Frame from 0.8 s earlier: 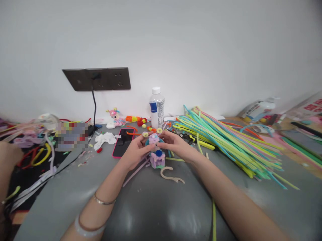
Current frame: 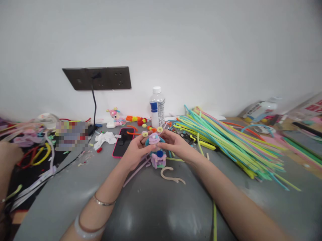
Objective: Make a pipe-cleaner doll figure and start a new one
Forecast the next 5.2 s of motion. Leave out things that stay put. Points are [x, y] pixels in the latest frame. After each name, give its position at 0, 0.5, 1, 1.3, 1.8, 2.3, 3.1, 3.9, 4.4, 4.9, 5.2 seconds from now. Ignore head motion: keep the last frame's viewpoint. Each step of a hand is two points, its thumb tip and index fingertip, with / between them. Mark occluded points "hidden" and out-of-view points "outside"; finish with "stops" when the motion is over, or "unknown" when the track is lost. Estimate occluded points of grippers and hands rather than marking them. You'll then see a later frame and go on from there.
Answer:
pastel pipe-cleaner doll: [157, 150] [158, 151] [158, 152] [158, 151] [156, 147] [157, 144] [158, 143] [157, 141] [158, 139] [158, 137] [160, 134]
left hand: [157, 145]/[154, 132] [157, 146]/[155, 132] [158, 147]/[156, 132] [157, 147]/[155, 133] [156, 144]/[149, 129] [151, 143]/[145, 128] [146, 139]/[146, 137] [146, 139]/[144, 133] [146, 139]/[144, 130] [147, 139]/[141, 125] [148, 139]/[144, 129]
right hand: [156, 145]/[153, 134] [157, 145]/[153, 134] [157, 146]/[152, 133] [157, 146]/[152, 133] [157, 146]/[152, 134] [156, 150]/[153, 132] [153, 151]/[154, 129] [153, 150]/[157, 124] [154, 146]/[160, 122] [160, 139]/[157, 122] [157, 140]/[163, 120]

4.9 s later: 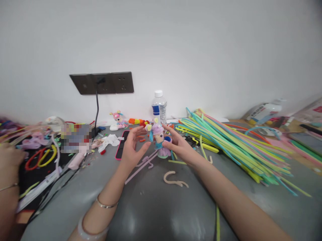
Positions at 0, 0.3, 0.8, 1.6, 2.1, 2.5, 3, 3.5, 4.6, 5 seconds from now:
pastel pipe-cleaner doll: [160, 139] [163, 136] [155, 144] [157, 150] [158, 151] [158, 151] [161, 146] [163, 143] [157, 149] [158, 150]
left hand: [150, 141]/[144, 128] [150, 141]/[146, 131] [154, 144]/[145, 127] [157, 148]/[154, 134] [157, 149]/[155, 134] [157, 149]/[153, 133] [148, 139]/[147, 138] [119, 125]/[121, 128] [157, 147]/[158, 137] [158, 148]/[158, 139]
right hand: [162, 142]/[160, 125] [159, 143]/[165, 123] [153, 155]/[157, 126] [159, 147]/[155, 140] [158, 148]/[154, 140] [159, 147]/[155, 139] [160, 145]/[159, 135] [163, 139]/[165, 130] [159, 144]/[158, 135] [159, 146]/[157, 136]

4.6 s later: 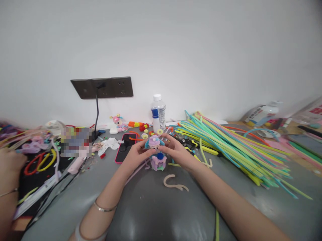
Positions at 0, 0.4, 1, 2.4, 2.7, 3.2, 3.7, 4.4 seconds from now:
pastel pipe-cleaner doll: [157, 153] [157, 154] [157, 155] [147, 129] [140, 127] [144, 130] stops
left hand: [156, 150]/[157, 141] [157, 151]/[157, 142] [157, 152]/[157, 142] [148, 139]/[148, 138] [141, 135]/[141, 134] [146, 138]/[144, 135] stops
right hand: [158, 147]/[158, 138] [158, 149]/[157, 139] [158, 149]/[157, 138] [166, 135]/[161, 128] [163, 138]/[158, 131] [156, 147]/[150, 138] [155, 148]/[150, 140] [156, 146]/[151, 141]

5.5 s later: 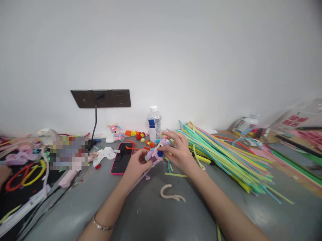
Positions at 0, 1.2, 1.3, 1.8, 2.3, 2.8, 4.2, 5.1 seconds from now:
pastel pipe-cleaner doll: [157, 151] [156, 158] [156, 158] [157, 159] [157, 159] [153, 153] [151, 148] [148, 147]
left hand: [155, 161]/[152, 156] [152, 165]/[153, 158] [151, 165]/[153, 158] [151, 166]/[153, 159] [151, 166]/[153, 159] [147, 160]/[146, 150] [150, 157]/[143, 149] [151, 158]/[144, 146]
right hand: [163, 148]/[159, 149] [165, 153]/[161, 155] [165, 154]/[161, 155] [166, 156]/[162, 158] [165, 155]/[163, 159] [165, 147]/[160, 147] [165, 148]/[165, 149] [159, 153]/[156, 150]

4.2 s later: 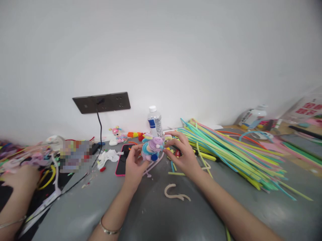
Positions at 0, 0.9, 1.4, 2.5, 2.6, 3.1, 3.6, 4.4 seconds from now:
pastel pipe-cleaner doll: [152, 149] [149, 148] [153, 145] [160, 159] [160, 160] [160, 157] [154, 146] [131, 137]
left hand: [152, 157]/[145, 150] [153, 159]/[145, 147] [155, 159]/[151, 152] [154, 168]/[158, 157] [154, 168]/[159, 158] [153, 167]/[156, 157] [152, 155]/[151, 149] [133, 145]/[131, 140]
right hand: [165, 148]/[166, 148] [160, 153]/[157, 150] [168, 144]/[167, 141] [167, 155]/[166, 158] [167, 155]/[167, 158] [165, 153]/[164, 156] [170, 142]/[167, 133] [156, 156]/[153, 149]

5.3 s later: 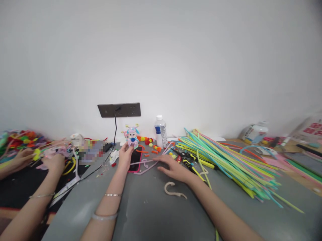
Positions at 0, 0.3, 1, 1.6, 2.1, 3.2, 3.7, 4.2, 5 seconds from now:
pastel pipe-cleaner doll: [132, 138] [131, 138] [135, 139] [140, 136] [141, 137] [138, 137] stops
lilac pipe cleaner with twisted loop: [144, 162] [153, 177] [155, 179] [154, 176] [154, 176] [154, 177] [154, 177] [154, 178] [155, 182]
lilac pipe cleaner with hooked end: [155, 161] [169, 177] [171, 177] stops
left hand: [134, 144]/[133, 142] [135, 144]/[132, 142] [141, 144]/[136, 139] [142, 143]/[138, 136] [140, 143]/[137, 135] [138, 144]/[137, 138] [138, 144]/[137, 140] [136, 145]/[133, 145] unknown
right hand: [159, 167]/[154, 161] [161, 163]/[160, 165] [160, 164]/[159, 166] [159, 165]/[159, 165] [160, 165]/[158, 165] [160, 166]/[158, 164] [160, 166]/[158, 164] [161, 165]/[159, 164] [173, 161]/[169, 159]

